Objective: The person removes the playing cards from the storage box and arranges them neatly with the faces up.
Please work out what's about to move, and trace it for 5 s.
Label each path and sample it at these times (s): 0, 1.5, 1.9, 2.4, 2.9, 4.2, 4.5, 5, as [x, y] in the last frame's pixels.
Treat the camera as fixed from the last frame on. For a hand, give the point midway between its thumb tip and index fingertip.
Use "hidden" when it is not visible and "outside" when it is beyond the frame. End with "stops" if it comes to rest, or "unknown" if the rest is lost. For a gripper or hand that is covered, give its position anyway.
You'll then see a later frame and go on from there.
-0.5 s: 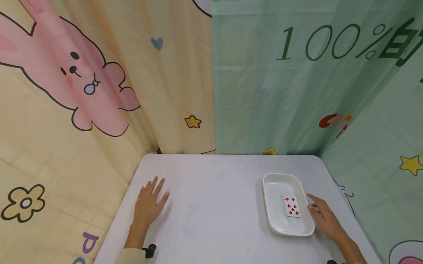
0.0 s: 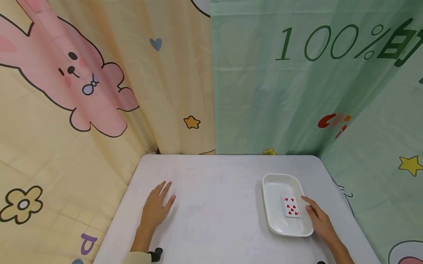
seven of hearts card: [291, 206] [291, 206] [291, 206] [291, 206] [291, 206] [287, 198] [275, 191] [260, 187]
left hand: [171, 190] [277, 192] [286, 195] [287, 205] [287, 208] [284, 199] [274, 193] [257, 189]

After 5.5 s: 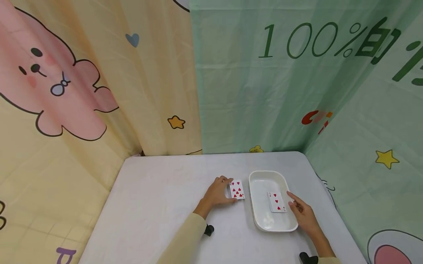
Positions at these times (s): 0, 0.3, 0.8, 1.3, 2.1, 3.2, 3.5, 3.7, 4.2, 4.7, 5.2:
left hand: [234, 190] [235, 191] [234, 191] [234, 191] [242, 186] [273, 204] [272, 206] [271, 207] [272, 204] stops

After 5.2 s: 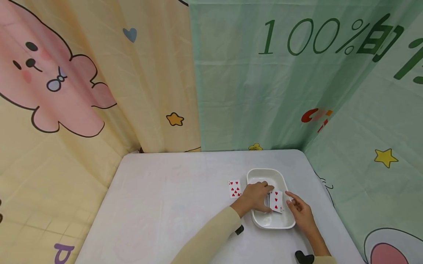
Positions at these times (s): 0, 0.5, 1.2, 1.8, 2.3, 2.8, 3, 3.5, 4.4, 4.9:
three of hearts card: [276, 201] [276, 199] [267, 191] [230, 185] [222, 186] stops
left hand: [273, 201] [273, 199] [264, 192] [226, 186] [216, 188] [216, 190] [216, 190] [216, 190] [218, 187] [238, 180]

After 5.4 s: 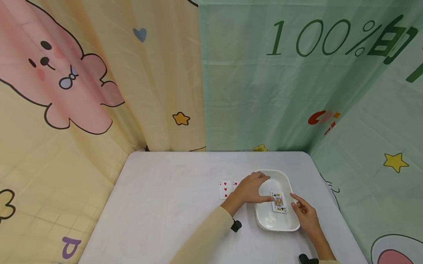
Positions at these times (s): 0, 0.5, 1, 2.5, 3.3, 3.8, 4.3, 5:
king of spades card: [279, 202] [279, 202] [279, 202] [279, 200] [274, 196] [261, 189] [240, 183] [212, 186]
left hand: [271, 189] [277, 198] [276, 202] [277, 201] [273, 196] [260, 189] [237, 184] [210, 187]

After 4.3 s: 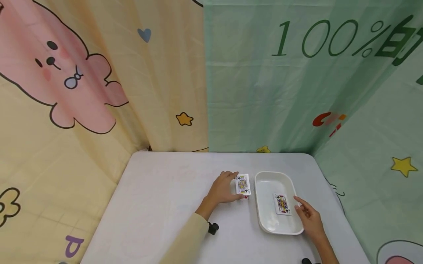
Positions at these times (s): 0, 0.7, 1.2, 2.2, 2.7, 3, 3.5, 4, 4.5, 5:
king of spades card: [243, 184] [215, 187] [213, 189] stops
left hand: [240, 185] [212, 188] [210, 190] [210, 191] [214, 185] [229, 182] [270, 188] [281, 199] [281, 204] [279, 209]

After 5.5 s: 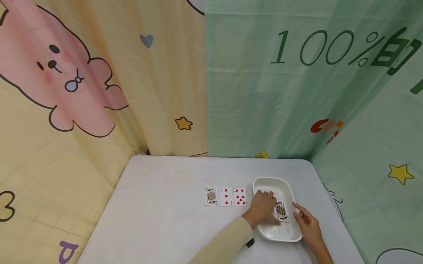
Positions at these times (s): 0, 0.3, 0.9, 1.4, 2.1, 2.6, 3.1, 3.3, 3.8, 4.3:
jack of clubs card: [282, 211] [283, 210] [279, 207] [266, 196] [222, 182] [202, 186] [197, 194] stops
left hand: [276, 214] [277, 213] [276, 206] [263, 196] [218, 183] [198, 187] [192, 195] stops

